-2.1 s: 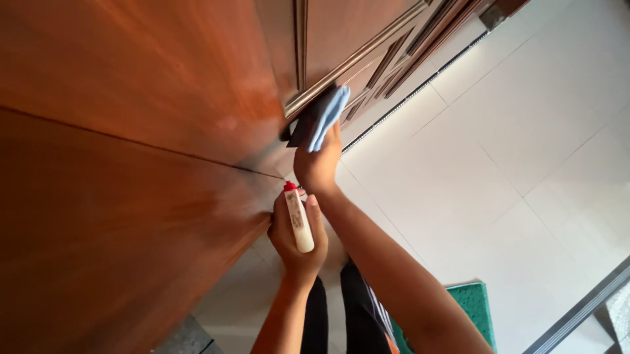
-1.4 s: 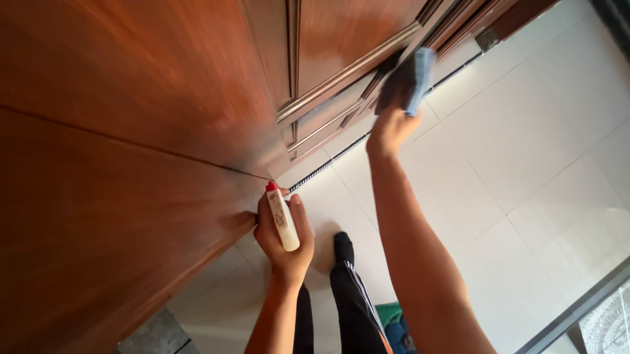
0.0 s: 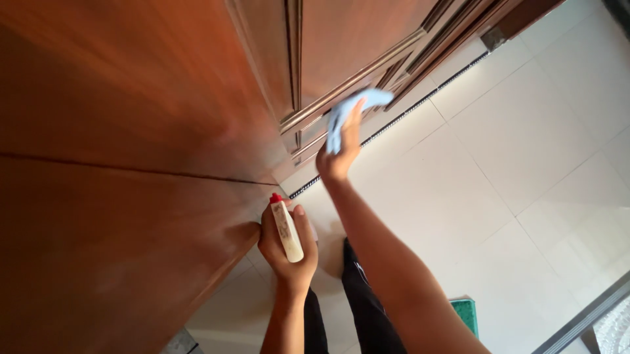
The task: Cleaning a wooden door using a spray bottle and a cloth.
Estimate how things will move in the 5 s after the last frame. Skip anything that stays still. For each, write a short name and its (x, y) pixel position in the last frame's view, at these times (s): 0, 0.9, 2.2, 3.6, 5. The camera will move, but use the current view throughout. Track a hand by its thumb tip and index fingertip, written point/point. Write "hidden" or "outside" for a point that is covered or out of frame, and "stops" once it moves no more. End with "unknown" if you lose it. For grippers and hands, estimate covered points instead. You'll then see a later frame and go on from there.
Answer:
pink spray bottle with white head and red nozzle: (287, 232) (284, 229) (283, 230) (291, 223) (280, 221)
folded blue cloth: (349, 111) (373, 99) (309, 170) (382, 96) (324, 140)
left hand: (298, 209)/(289, 203) (293, 206)/(284, 201) (293, 208)/(281, 202) (303, 204)/(288, 188) (290, 198)/(276, 190)
right hand: (339, 124)/(351, 101) (368, 109)/(373, 90) (317, 182)/(311, 175) (368, 109)/(371, 96) (324, 153)/(325, 134)

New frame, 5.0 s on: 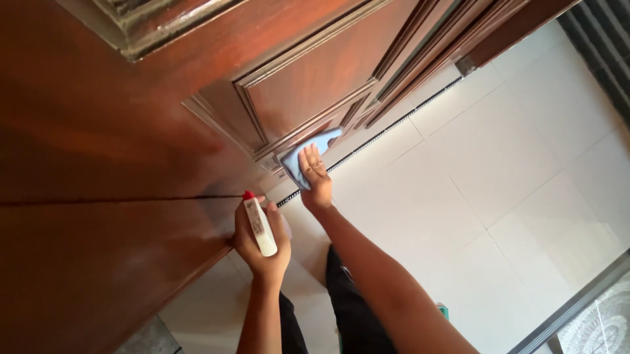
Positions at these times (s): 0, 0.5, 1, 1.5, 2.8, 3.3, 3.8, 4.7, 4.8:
folded blue cloth: (305, 154) (353, 136) (297, 177) (337, 136) (332, 116) (282, 165) (321, 140) (286, 141) (287, 142)
right hand: (305, 166)/(306, 148) (346, 141)/(347, 135) (300, 186)/(294, 179) (334, 140)/(336, 135) (325, 123)/(320, 114) (280, 183)/(271, 163) (315, 156)/(318, 139) (288, 157)/(270, 147) (289, 157)/(272, 147)

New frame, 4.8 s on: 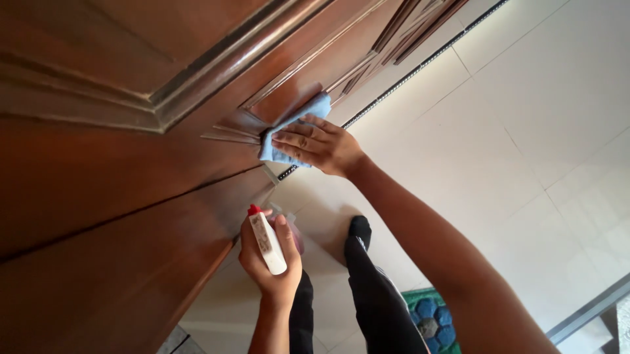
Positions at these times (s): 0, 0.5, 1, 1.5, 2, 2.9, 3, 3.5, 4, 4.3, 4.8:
pink spray bottle with white head and red nozzle: (271, 243) (271, 240) (272, 239) (269, 238) (269, 243) (272, 249) (271, 249) (273, 253) (270, 257) (271, 256) (265, 253)
folded blue cloth: (293, 133) (393, 83) (345, 91) (289, 155) (337, 93) (362, 69) (360, 69) (275, 142) (306, 146) (284, 139) (270, 143)
left hand: (280, 217)/(270, 213) (280, 216)/(269, 211) (281, 218)/(272, 213) (279, 219)/(268, 212) (280, 223)/(272, 218) (281, 225)/(271, 220) (280, 225)/(272, 221) (283, 231)/(274, 228) (279, 234)/(266, 227) (283, 230)/(272, 223) (275, 229)/(265, 223)
right hand: (297, 151)/(275, 142) (393, 89)/(395, 68) (332, 103)/(340, 86) (309, 164)/(307, 154) (324, 117)/(320, 97) (362, 72)/(365, 61) (352, 77)/(357, 66) (270, 156)/(274, 138) (318, 141)/(314, 139) (289, 138)/(278, 133) (290, 143)/(274, 133)

